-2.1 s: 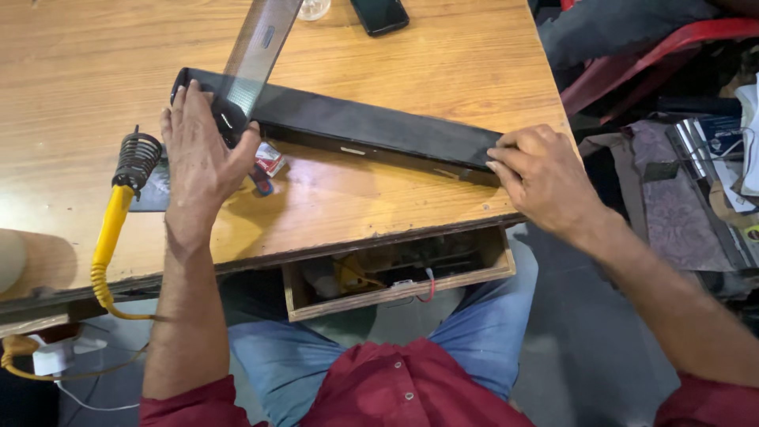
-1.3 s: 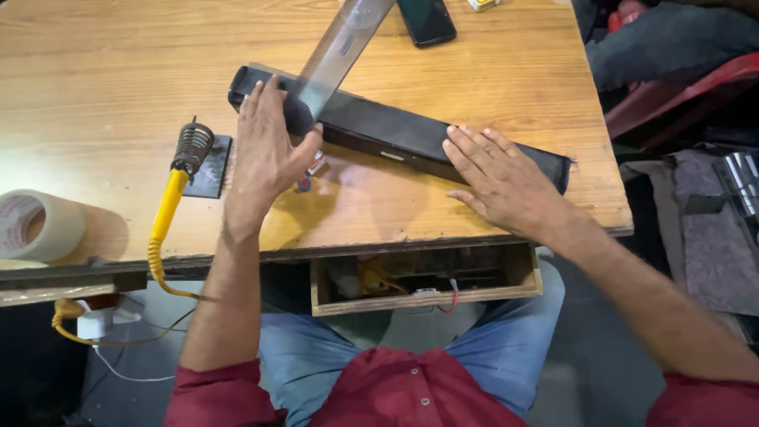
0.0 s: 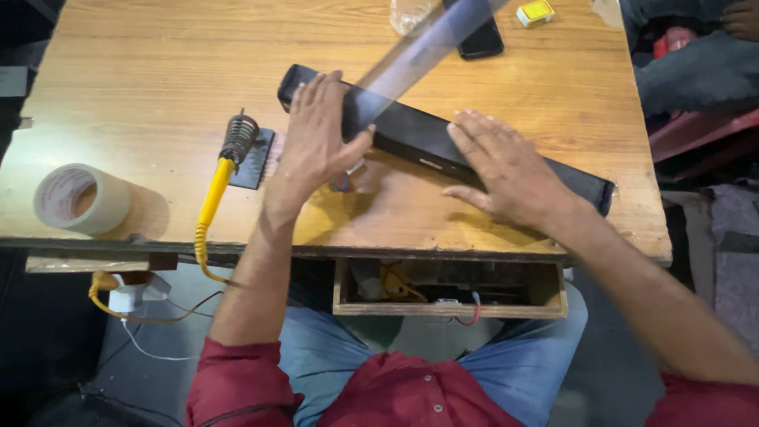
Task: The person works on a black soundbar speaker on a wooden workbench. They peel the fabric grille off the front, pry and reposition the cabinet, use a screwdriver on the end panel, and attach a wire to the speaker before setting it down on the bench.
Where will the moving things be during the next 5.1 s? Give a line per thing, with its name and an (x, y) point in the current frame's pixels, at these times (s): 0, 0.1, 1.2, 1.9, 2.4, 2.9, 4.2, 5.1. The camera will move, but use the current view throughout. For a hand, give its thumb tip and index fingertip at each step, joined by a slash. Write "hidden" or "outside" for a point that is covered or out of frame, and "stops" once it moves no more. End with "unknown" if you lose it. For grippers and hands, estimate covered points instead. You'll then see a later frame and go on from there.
black mesh speaker grille: (417, 56) (404, 52) (471, 94) (573, 164) (513, 157) (490, 138) (459, 139) (446, 137)
left hand: (368, 130)/(336, 78) (357, 131)/(328, 85) (378, 162)/(366, 93) (400, 200)/(409, 179) (349, 103)/(341, 93) (312, 72)/(313, 51) (299, 78)/(300, 58) (285, 80)/(289, 69)
right hand: (449, 197)/(455, 125) (478, 192)/(496, 131) (576, 176)/(616, 135) (567, 172)/(553, 142) (556, 195)/(570, 116) (527, 182)/(543, 115) (489, 182)/(505, 130) (477, 174)/(486, 134)

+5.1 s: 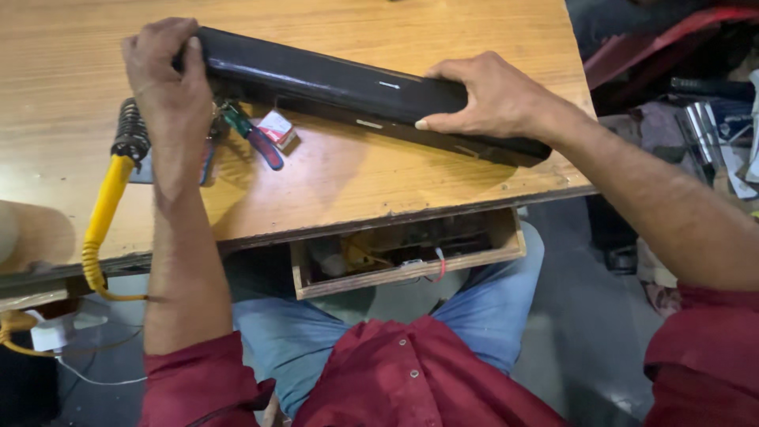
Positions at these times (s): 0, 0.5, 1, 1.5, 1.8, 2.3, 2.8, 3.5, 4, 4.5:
black mesh speaker grille: (388, 91) (386, 93) (389, 91) (389, 91) (394, 82) (397, 61) (470, 145) (362, 200) (354, 251) (375, 229)
left hand: (191, 47)/(193, 33) (202, 58)/(207, 38) (207, 49)/(207, 32) (208, 49)/(208, 33) (202, 32)/outside (404, 85)/(403, 50) (433, 161)/(448, 142) (387, 117)/(396, 110) (381, 94)/(390, 84) (322, 74)/(328, 48)
right hand: (426, 127)/(429, 83) (425, 130)/(430, 79) (426, 130)/(430, 85) (424, 132)/(426, 82) (432, 123)/(439, 69) (402, 134)/(432, 92) (495, 172)/(470, 86) (456, 153)/(444, 122) (369, 244)/(354, 216) (383, 212)/(373, 197)

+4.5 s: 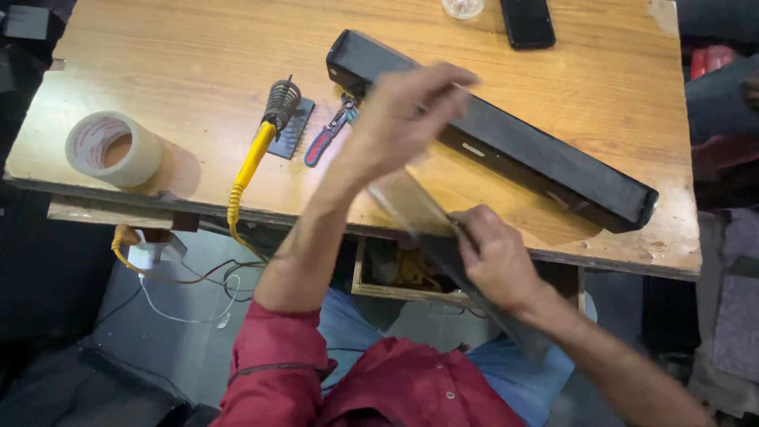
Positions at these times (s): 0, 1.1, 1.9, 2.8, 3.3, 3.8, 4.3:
black mesh speaker grille: (448, 249) (514, 130) (496, 121) (491, 122) (488, 122) (492, 123) (488, 117)
left hand: (460, 100)/(471, 80) outside/(356, 18) outside (344, 8)/(350, 1) (358, 20)/(351, 11) (350, 16)/(353, 19) (347, 15)/(353, 9)
right hand: (460, 236)/(455, 220) (485, 163)/(497, 79) (458, 152)/(460, 86) (456, 141)/(475, 94) (459, 138)/(477, 94) (438, 136)/(462, 88) (440, 129)/(464, 91)

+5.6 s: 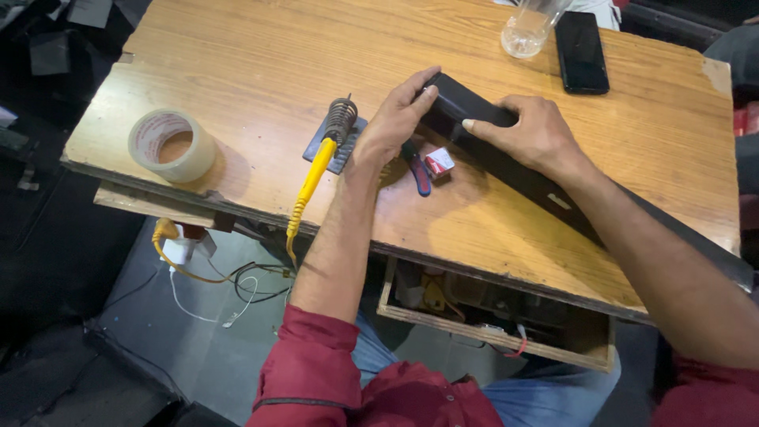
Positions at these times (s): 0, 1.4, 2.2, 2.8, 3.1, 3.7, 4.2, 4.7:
black soundbar speaker: (567, 185) (557, 184) (560, 184) (563, 193) (573, 193) (574, 197) (582, 200) (572, 191)
black mesh speaker grille: (581, 176) (577, 173) (578, 172) (583, 180) (588, 185) (587, 190) (594, 188) (586, 180)
left hand: (441, 84)/(447, 61) (434, 101)/(441, 67) (431, 97)/(447, 63) (447, 118)/(455, 78) (451, 121)/(459, 83) (456, 122)/(457, 93) (447, 119)/(461, 88) (438, 119)/(449, 97)
right hand: (471, 131)/(493, 119) (462, 124)/(468, 95) (458, 116)/(473, 96) (452, 134)/(470, 106) (490, 149)/(494, 120) (494, 156)/(502, 130) (500, 157)/(511, 137) (468, 138)/(480, 117)

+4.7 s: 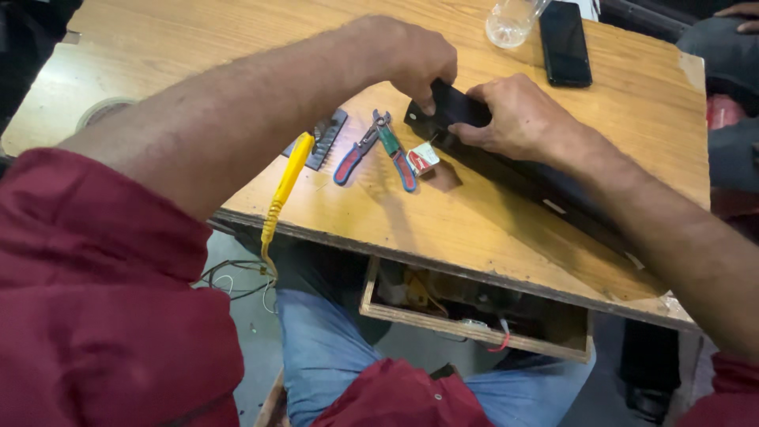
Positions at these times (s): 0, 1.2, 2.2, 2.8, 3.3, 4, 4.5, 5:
left hand: (425, 113)/(435, 90) (436, 133)/(453, 101) (523, 185)/(532, 143) (547, 202)/(535, 153) (571, 212)/(558, 159) (604, 246)/(587, 182) (619, 245)/(589, 188) (618, 235)/(583, 187)
right hand: (457, 134)/(469, 112) (491, 158)/(499, 125) (544, 193)/(554, 149) (602, 232)/(608, 184) (656, 265)/(667, 216) (642, 273)/(683, 216) outside (696, 293)/(714, 245)

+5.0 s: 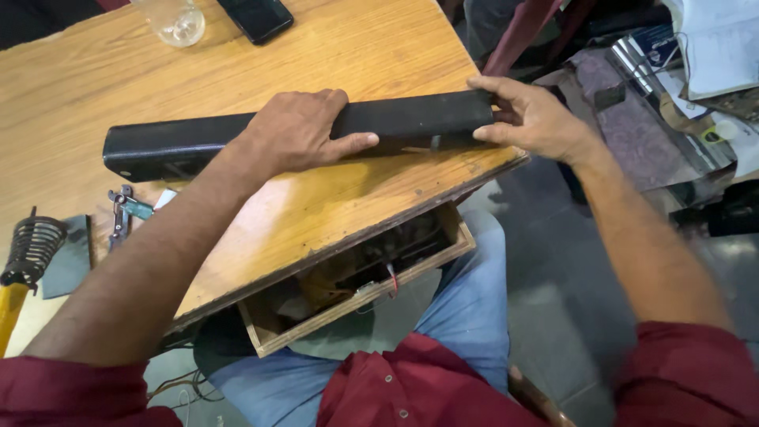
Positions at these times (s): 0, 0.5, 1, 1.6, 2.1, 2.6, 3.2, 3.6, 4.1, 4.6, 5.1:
black soundbar speaker: (308, 138) (314, 126) (316, 128) (313, 131) (312, 141) (307, 152) stops
black mesh speaker grille: (308, 125) (313, 110) (315, 110) (311, 112) (308, 124) (306, 143) stops
left hand: (373, 141)/(329, 116) (353, 100)/(348, 106) (324, 129)/(311, 96) (311, 127)/(299, 103) (313, 138)/(295, 118) (312, 166)/(294, 117) (313, 165)/(295, 119) (312, 161)/(298, 119) (312, 168)/(296, 122) stops
right hand: (482, 135)/(469, 82) (473, 112)/(467, 77) (472, 105)/(463, 80) (468, 106)/(460, 82) (444, 121)/(446, 84) (410, 154)/(417, 104) (379, 159)/(380, 113) (378, 158)/(373, 113) (378, 164)/(375, 112) (380, 167)/(384, 116) (377, 161)/(387, 120)

